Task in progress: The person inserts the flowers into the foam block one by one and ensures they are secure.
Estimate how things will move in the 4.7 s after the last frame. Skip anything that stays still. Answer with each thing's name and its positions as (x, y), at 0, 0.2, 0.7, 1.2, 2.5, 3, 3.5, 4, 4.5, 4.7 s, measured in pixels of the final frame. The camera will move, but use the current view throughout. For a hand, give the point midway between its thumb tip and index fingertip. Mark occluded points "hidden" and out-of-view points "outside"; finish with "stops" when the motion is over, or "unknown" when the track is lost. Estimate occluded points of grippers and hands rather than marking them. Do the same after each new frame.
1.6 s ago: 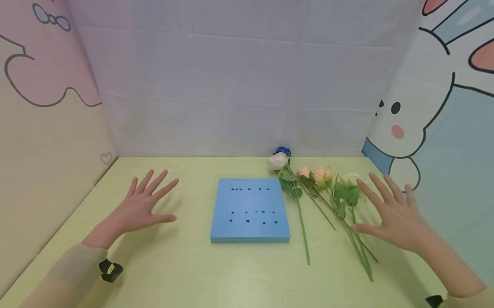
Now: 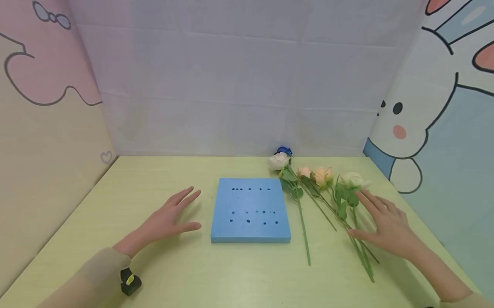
peach rose with leafy stem: (341, 216) (341, 216) (341, 216) (341, 216) (341, 216) (342, 216) (338, 215) (333, 216) (333, 212) (334, 202)
left hand: (199, 209) (203, 211) (210, 211) (213, 215) stops
right hand: (351, 210) (351, 210) (351, 215) (347, 222) (343, 228) (342, 225) (339, 223) (336, 227) (337, 231) (336, 226)

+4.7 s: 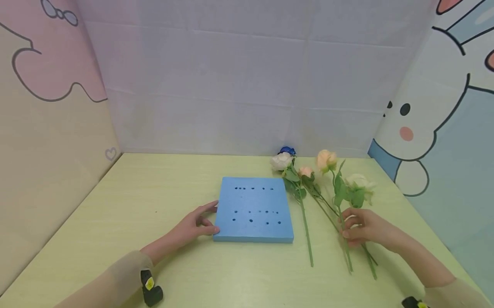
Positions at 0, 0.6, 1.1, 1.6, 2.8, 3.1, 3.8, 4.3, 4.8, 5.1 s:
peach rose with leafy stem: (338, 204) (327, 179) (301, 159) (290, 142) (252, 130) (253, 132) (243, 133) (241, 136) stops
right hand: (339, 228) (324, 206) (300, 190) (283, 177) (246, 167) (241, 168) (238, 168) stops

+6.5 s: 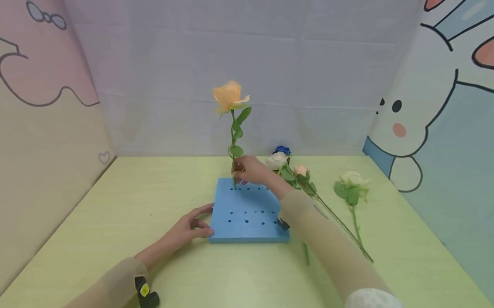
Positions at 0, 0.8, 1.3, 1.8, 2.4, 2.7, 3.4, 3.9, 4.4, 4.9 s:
right hand: (231, 176) (230, 177) (231, 177) (231, 178) (230, 176) (235, 173) (266, 163) (290, 164) (314, 179) (336, 192)

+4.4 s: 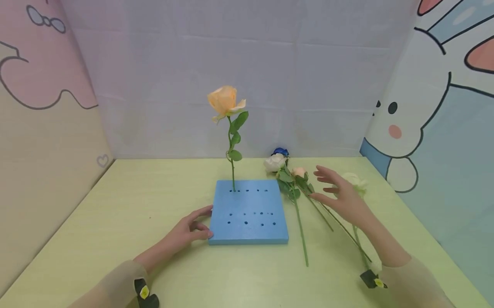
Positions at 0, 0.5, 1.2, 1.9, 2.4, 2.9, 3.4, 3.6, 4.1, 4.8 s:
right hand: (313, 180) (334, 192) (351, 215) (348, 217) (352, 217) (353, 224) (357, 225) (356, 224) (358, 226) (359, 226)

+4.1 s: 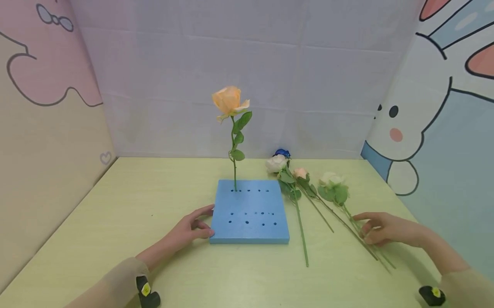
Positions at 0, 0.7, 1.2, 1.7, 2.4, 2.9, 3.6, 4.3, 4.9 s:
pale yellow rose with leafy stem: (349, 215) (347, 217) (345, 205) (325, 180) (305, 156) (302, 149) (293, 142) (276, 143) (273, 144)
right hand: (358, 228) (360, 227) (352, 223) (329, 203) (302, 188) (294, 182) (283, 175) (273, 172) (269, 171)

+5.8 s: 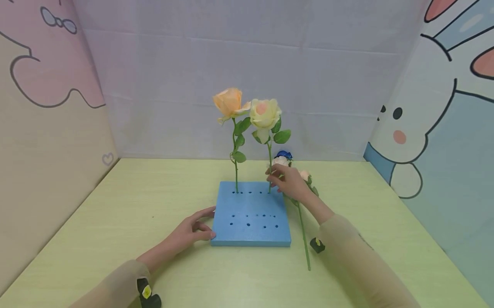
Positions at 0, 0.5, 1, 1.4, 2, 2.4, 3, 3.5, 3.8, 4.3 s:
right hand: (266, 177) (266, 179) (267, 180) (268, 182) (267, 183) (267, 182) (268, 183) (267, 184) (266, 176) (275, 170)

